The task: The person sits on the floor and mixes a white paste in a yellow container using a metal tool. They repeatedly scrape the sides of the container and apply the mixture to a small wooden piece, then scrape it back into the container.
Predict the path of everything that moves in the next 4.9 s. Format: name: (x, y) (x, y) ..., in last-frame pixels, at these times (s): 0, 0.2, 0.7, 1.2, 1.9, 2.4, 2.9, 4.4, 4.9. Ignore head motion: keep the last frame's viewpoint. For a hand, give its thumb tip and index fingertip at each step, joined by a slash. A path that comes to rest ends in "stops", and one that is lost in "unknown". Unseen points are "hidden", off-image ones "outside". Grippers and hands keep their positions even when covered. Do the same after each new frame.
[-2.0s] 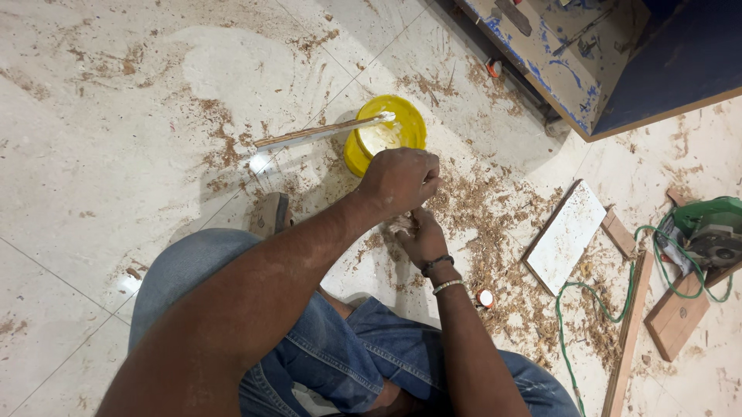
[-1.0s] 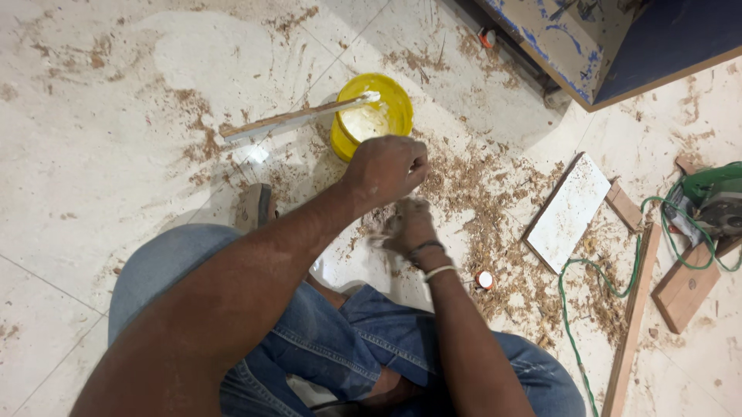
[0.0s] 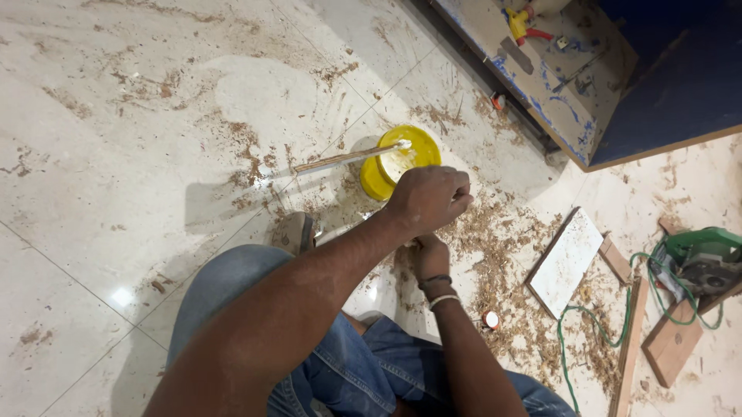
crumpled dirty rag: (429, 238) (435, 234) (407, 242) (411, 242) (417, 241) (419, 244) hidden (415, 235) (410, 237)
left hand: (469, 200)/(458, 195) (465, 200)/(455, 196) (456, 205)/(448, 200) (452, 207)/(443, 202) (449, 205)/(440, 201) (449, 215)/(441, 210) (426, 236)/(416, 214) (410, 241)/(392, 223) (408, 238)/(391, 215)
right hand: (408, 242)/(412, 235) (421, 236)/(427, 225) (399, 260)/(398, 241) (412, 239)/(412, 233) (414, 246)/(418, 242) (415, 248)/(418, 241) (413, 244)/(412, 239) (417, 240)/(425, 220) (410, 251)/(402, 234)

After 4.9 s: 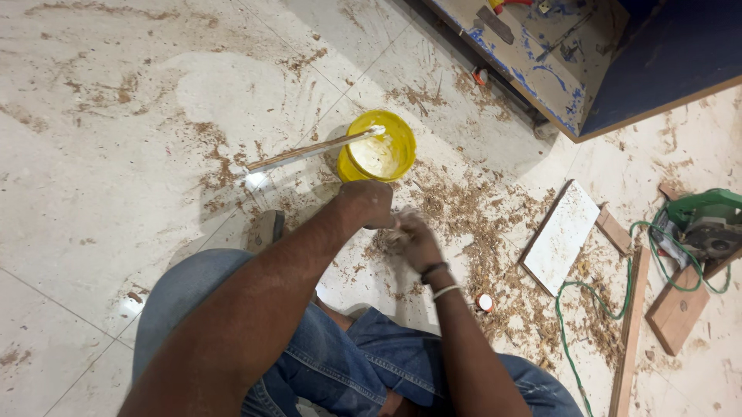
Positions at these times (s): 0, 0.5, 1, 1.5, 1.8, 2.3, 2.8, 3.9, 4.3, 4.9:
crumpled dirty rag: (401, 224) (412, 223) (401, 223) (405, 228) (406, 219) (423, 221) (399, 231) (390, 237) (386, 226) (396, 223)
left hand: (396, 225)/(378, 203) (395, 225)/(378, 203) (390, 225)/(375, 205) (393, 227)/(374, 203) (390, 228)/(372, 204) (388, 230)/(369, 205) (388, 228)/(370, 205) (385, 252)/(367, 231) (378, 245)/(356, 222) (386, 237)/(363, 215)
right hand: (402, 238)/(393, 221) (416, 224)/(418, 224) (406, 233)/(414, 213) (407, 235)/(416, 219) (415, 231)/(415, 221) (421, 230)/(422, 218) (404, 243)/(407, 222) (400, 241)/(401, 231) (416, 233)/(419, 220) (421, 232)/(434, 221)

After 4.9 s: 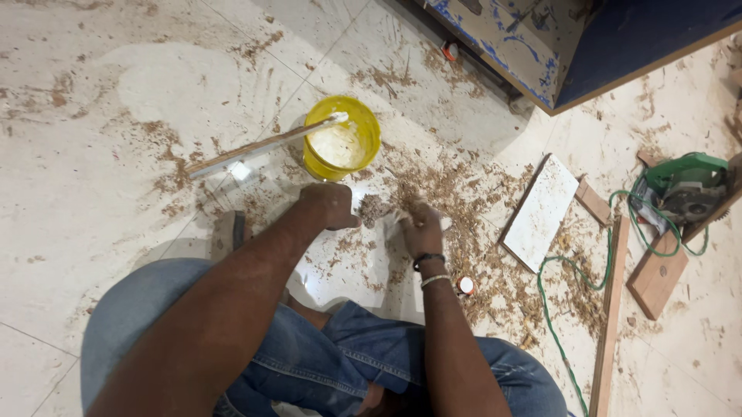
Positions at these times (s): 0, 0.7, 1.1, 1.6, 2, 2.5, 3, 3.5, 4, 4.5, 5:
crumpled dirty rag: (376, 210) (380, 211) (396, 205) (377, 223) (383, 224) (382, 217) (387, 209) (384, 213) (373, 219) (383, 214) (383, 211)
right hand: (401, 216)/(414, 204) (390, 223)/(387, 218) (395, 223)/(399, 205) (388, 226)/(394, 220) (388, 230)/(397, 208) (391, 223)/(398, 212) (395, 219)/(400, 206) (393, 219)/(405, 203) (375, 234)/(379, 209) (387, 221)/(397, 206) (395, 224)/(398, 207)

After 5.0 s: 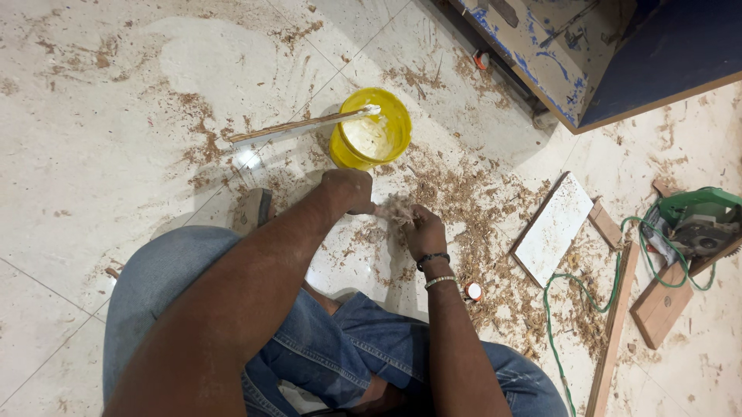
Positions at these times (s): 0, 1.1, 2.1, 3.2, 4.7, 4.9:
crumpled dirty rag: (397, 211) (401, 204) (404, 212) (400, 219) (409, 222) (408, 224)
left hand: (379, 213)/(357, 190) (382, 211)/(362, 188) (375, 208)/(356, 188) (376, 211)/(356, 192) (391, 217)/(378, 193) (390, 218)/(377, 194)
right hand: (407, 225)/(412, 208) (408, 220)/(417, 203) (409, 222)/(414, 206) (412, 223)/(412, 206) (416, 229)/(421, 220) (404, 239)/(417, 223)

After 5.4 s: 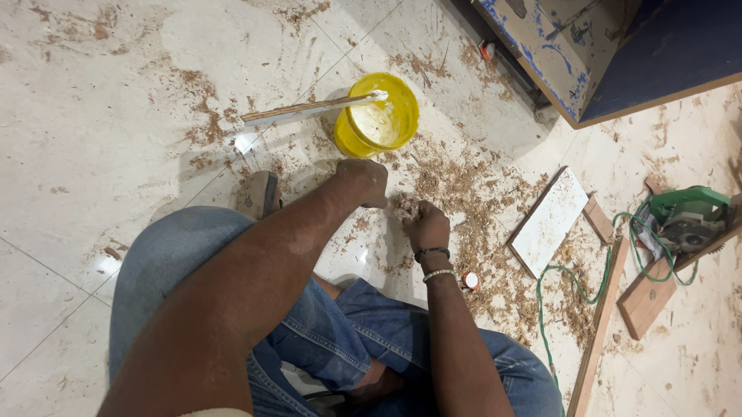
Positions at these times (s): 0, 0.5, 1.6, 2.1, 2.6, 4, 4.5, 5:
crumpled dirty rag: (406, 206) (410, 206) (400, 208) (392, 213) (402, 209) (390, 203) (403, 206) (385, 201)
right hand: (407, 221)/(415, 209) (417, 215)/(415, 203) (406, 212)/(407, 200) (399, 226)/(402, 207) (411, 214)/(416, 200) (395, 219)/(401, 203) (398, 216)/(409, 207) (385, 211)/(386, 198)

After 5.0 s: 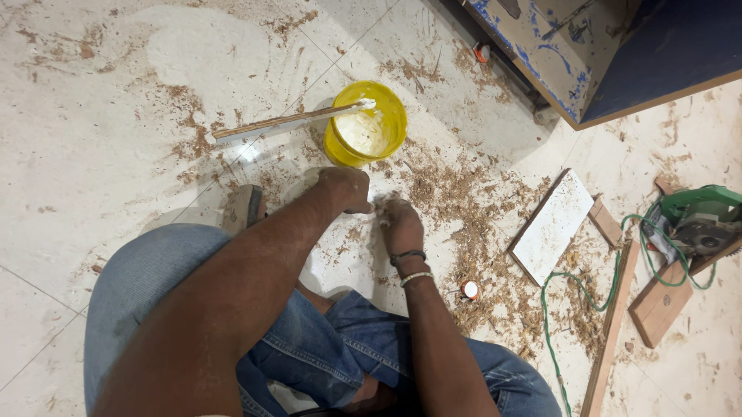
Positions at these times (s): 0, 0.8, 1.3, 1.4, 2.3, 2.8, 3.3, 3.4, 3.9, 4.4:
crumpled dirty rag: (384, 207) (411, 201) (391, 211) (393, 210) (395, 209) (394, 210) (382, 212) (381, 212) (395, 204) (388, 206)
right hand: (385, 218)/(385, 204) (416, 209)/(418, 196) (404, 215)/(411, 206) (400, 214)/(408, 204) (408, 215)/(412, 201) (400, 227)/(411, 221) (385, 227)/(390, 210) (385, 224)/(393, 210) (403, 216)/(410, 201) (391, 218)/(401, 201)

